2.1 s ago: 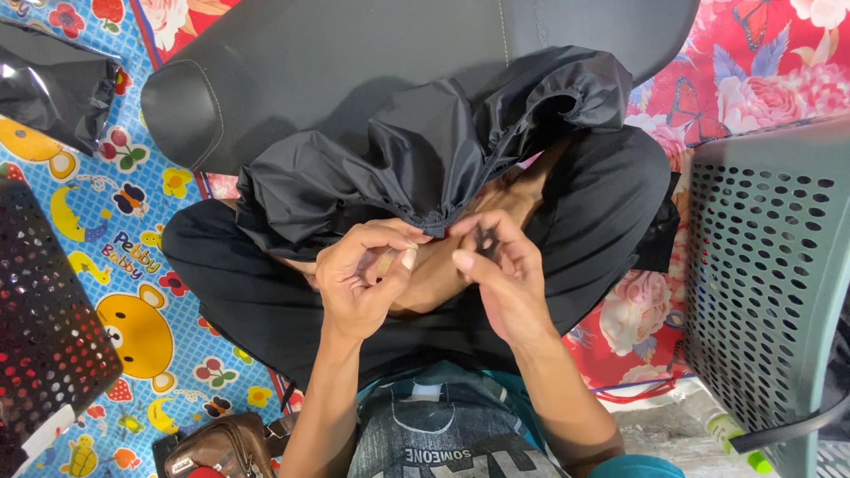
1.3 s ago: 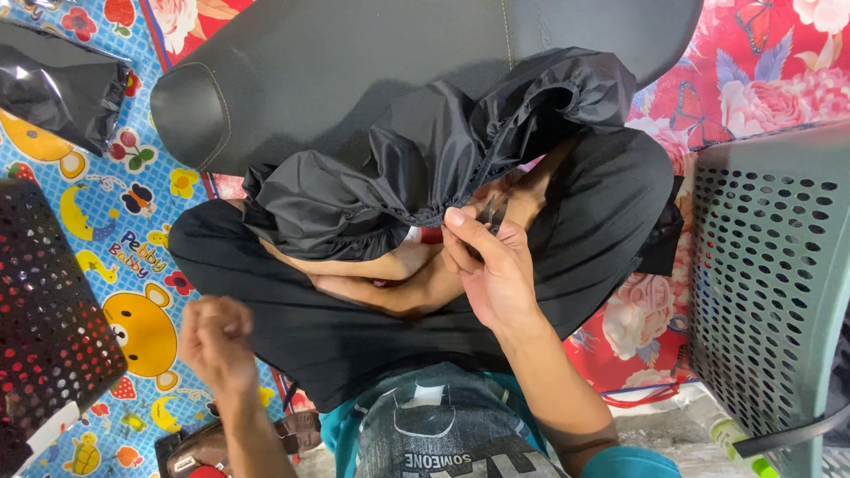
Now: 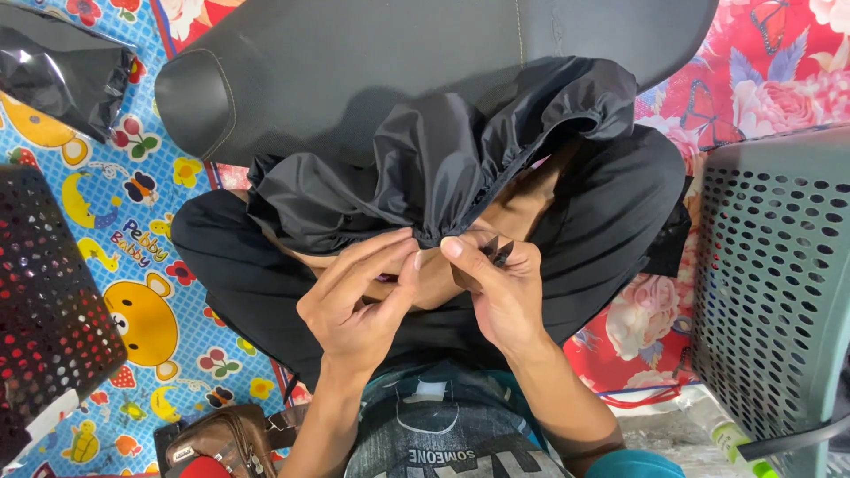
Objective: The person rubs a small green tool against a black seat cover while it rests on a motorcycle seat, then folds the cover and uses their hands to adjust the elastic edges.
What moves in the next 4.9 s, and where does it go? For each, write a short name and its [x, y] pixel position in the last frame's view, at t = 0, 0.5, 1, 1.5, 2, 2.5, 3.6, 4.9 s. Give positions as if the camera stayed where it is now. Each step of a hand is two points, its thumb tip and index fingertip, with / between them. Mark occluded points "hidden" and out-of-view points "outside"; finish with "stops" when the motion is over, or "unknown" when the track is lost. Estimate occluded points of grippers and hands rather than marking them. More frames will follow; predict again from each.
small black thread snips: [494, 256] [496, 257] [494, 258] [495, 248] [495, 252] [494, 249] [459, 258] [466, 252]
left hand: [415, 241]/[402, 230] [419, 244]/[413, 237] [427, 241]/[426, 238] [428, 239]/[422, 236] [423, 231]/[425, 237] [421, 227]/[423, 233] [447, 236]/[440, 234] [446, 239]/[440, 238]
right hand: [447, 244]/[452, 269] [450, 240]/[467, 288] [444, 238]/[469, 290] [452, 235]/[456, 268] [454, 237]/[443, 256] [455, 237]/[441, 242] [466, 259]/[449, 238] [468, 253]/[453, 240]

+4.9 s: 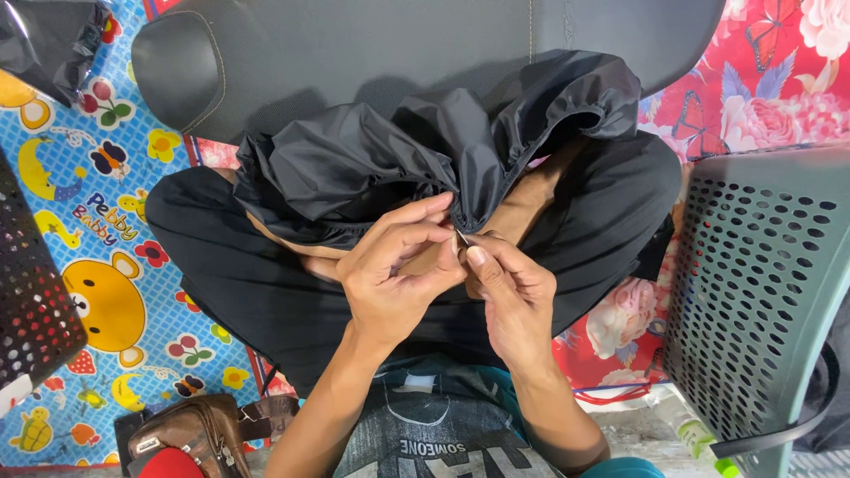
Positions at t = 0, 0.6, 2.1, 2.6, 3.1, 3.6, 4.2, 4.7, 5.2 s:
small black thread snips: [470, 248] [507, 239] [510, 232] [515, 253] [483, 258] [484, 258] [482, 257] [493, 262] [494, 263]
left hand: [454, 235]/[451, 233] [453, 230]/[450, 229] [453, 252]/[441, 225] [441, 244]/[435, 235] [437, 244]/[431, 245] [435, 241]/[426, 246] stops
right hand: [473, 249]/[457, 235] [496, 241]/[480, 222] [474, 232]/[488, 254] [520, 253]/[499, 225] [468, 259]/[482, 239] [473, 255]/[475, 238] stops

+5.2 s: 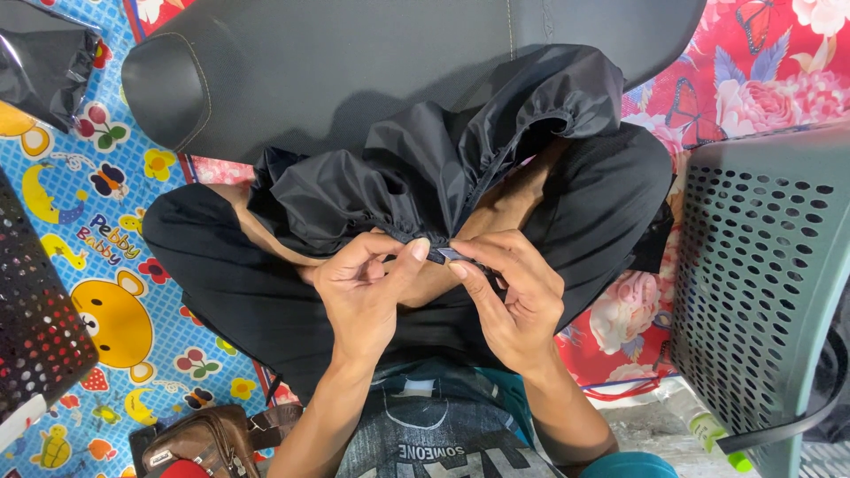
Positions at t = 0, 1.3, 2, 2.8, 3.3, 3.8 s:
small black thread snips: [475, 267] [473, 270] [467, 261] [465, 259] [472, 269] [503, 256]
left hand: [425, 249]/[412, 255] [422, 248]/[416, 248] [429, 247]/[422, 250] [439, 252]/[435, 241] [417, 238]/[428, 228] [395, 232]/[396, 224]
right hand: [454, 258]/[452, 241] [454, 262]/[454, 248] [464, 258]/[459, 244] [458, 259]/[455, 244] [452, 260]/[450, 245] [482, 249]/[475, 226]

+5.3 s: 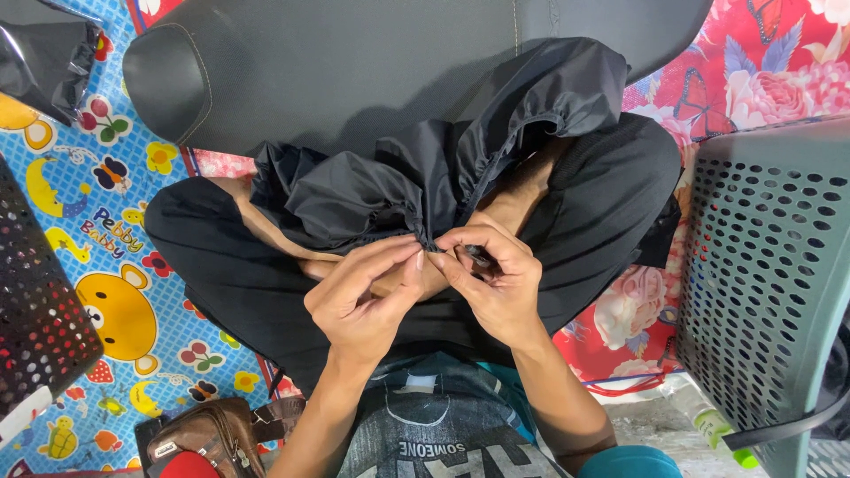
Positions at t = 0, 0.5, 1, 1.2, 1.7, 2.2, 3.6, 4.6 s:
small black thread snips: [478, 256] [482, 254] [462, 269] [454, 262] [452, 264] [451, 259] [496, 239] [492, 258]
left hand: [425, 251]/[415, 245] [412, 245]/[409, 245] [427, 244]/[424, 241] [430, 248]/[426, 245] [433, 243]/[428, 242] [433, 244]/[428, 241] [404, 262]/[402, 255] [429, 247]/[425, 240]
right hand: [428, 252]/[436, 242] [434, 245]/[440, 232] [463, 270]/[447, 250] [458, 266]/[439, 259] [454, 268]/[440, 268] [452, 262]/[441, 265] [455, 229]/[463, 223] [440, 249]/[453, 237]

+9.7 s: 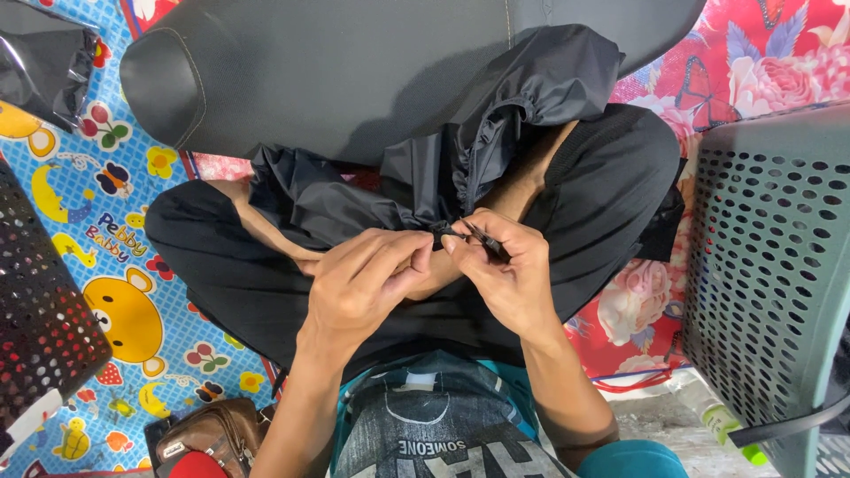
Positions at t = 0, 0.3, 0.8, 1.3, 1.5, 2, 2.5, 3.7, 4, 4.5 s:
small black thread snips: [489, 244] [488, 243] [488, 240] [490, 225] [487, 223] [489, 229] [486, 227] [464, 266] stops
left hand: [419, 235]/[430, 226] [419, 234]/[436, 235] [424, 228]/[424, 227] [414, 236]/[411, 228] [424, 238]/[422, 228] [424, 236]/[421, 232] [422, 233]/[419, 232] [444, 235]/[439, 231] [448, 241]/[443, 235] [448, 240]/[445, 236]
right hand: [445, 236]/[450, 240] [446, 237]/[451, 238] [448, 233]/[448, 233] [458, 234]/[457, 228] [455, 236]/[453, 225] [455, 237]/[451, 224] [453, 236]/[449, 222] [471, 271]/[457, 247] [467, 270]/[450, 255] [469, 270]/[452, 255]

